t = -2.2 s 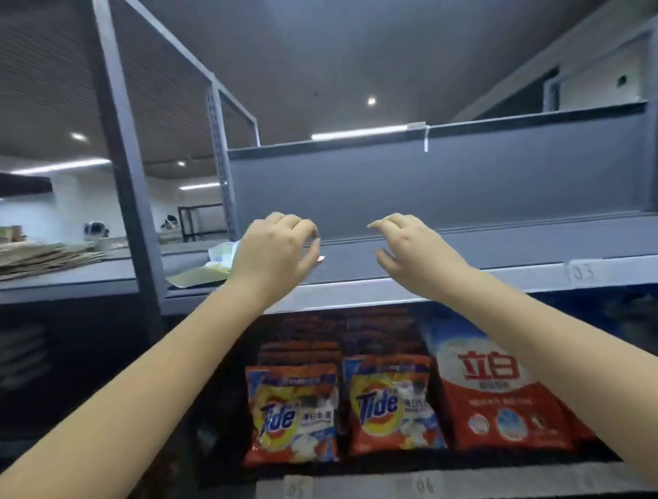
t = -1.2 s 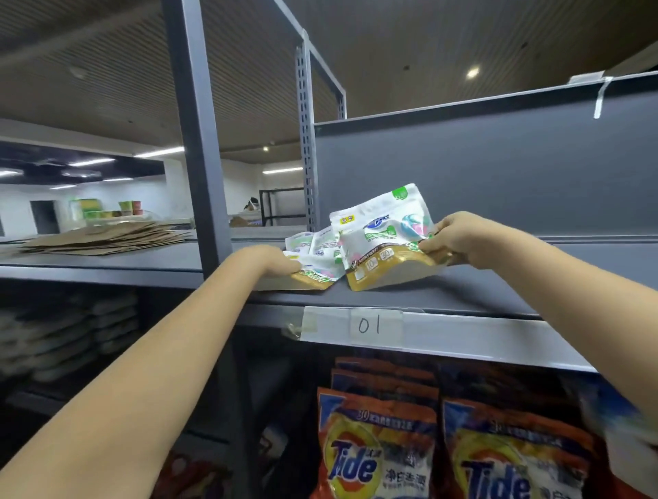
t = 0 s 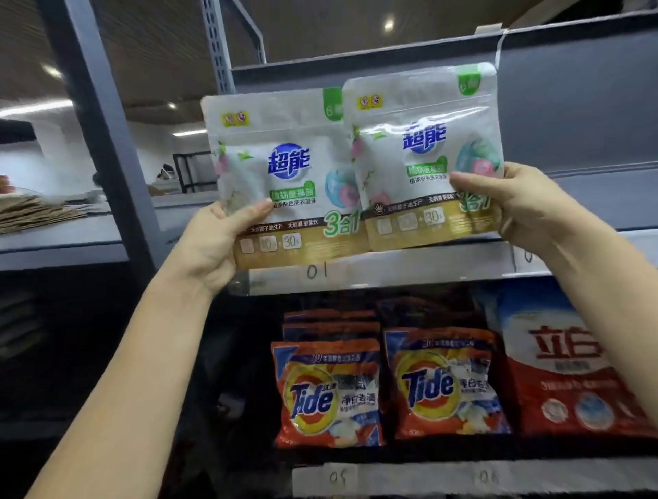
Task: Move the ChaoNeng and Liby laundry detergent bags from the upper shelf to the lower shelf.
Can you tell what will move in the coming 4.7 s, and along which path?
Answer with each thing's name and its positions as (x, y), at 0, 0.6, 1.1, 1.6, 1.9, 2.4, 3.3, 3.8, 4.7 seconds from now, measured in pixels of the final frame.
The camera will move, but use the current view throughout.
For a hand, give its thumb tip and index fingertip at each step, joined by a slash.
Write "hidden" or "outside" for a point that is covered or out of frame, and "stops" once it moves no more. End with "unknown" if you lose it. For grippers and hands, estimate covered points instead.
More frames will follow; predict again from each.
white and gold ChaoNeng detergent pouch: (425, 156) outside outside outside outside outside outside outside outside
white and gold ChaoNeng detergent pouch: (288, 178) (507, 453) outside outside outside (410, 460) (414, 461) (414, 455) hidden
left hand: (273, 206)/(281, 205) outside/(474, 450) outside outside outside (386, 496)/outside (396, 498)/(400, 488) outside outside
right hand: (451, 178)/(445, 175) outside outside outside outside outside outside outside outside

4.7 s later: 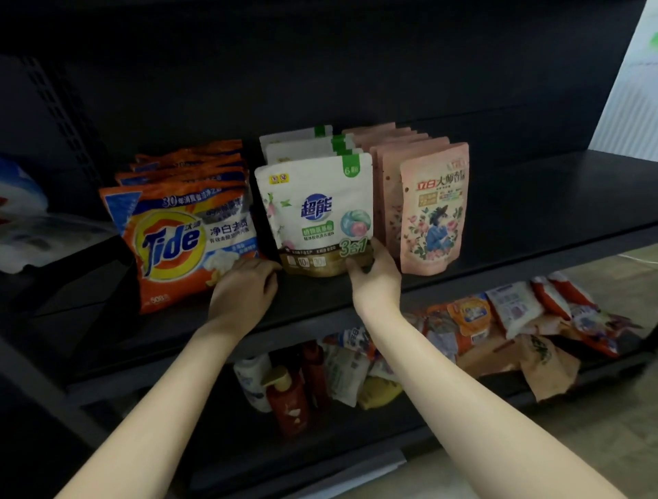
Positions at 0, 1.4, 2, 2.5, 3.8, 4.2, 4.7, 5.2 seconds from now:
left hand: (274, 272)/(278, 260) outside unknown
right hand: (352, 256)/(361, 236) outside unknown

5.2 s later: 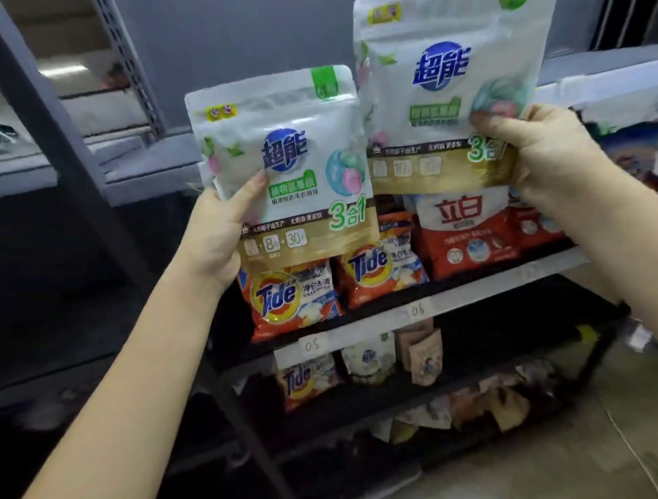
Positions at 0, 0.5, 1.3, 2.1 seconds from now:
white and gold ChaoNeng detergent pouch: (286, 168) (400, 377) (375, 376) (372, 346)
white and gold ChaoNeng detergent pouch: (447, 91) (518, 341) (448, 418) (389, 400)
left hand: (269, 175)/(271, 159) (386, 374)/(388, 364) (365, 373)/(364, 368) (360, 376)/(366, 373)
right hand: (466, 116)/(462, 110) (537, 352)/(530, 356) (458, 428)/(458, 423) (400, 396)/(399, 391)

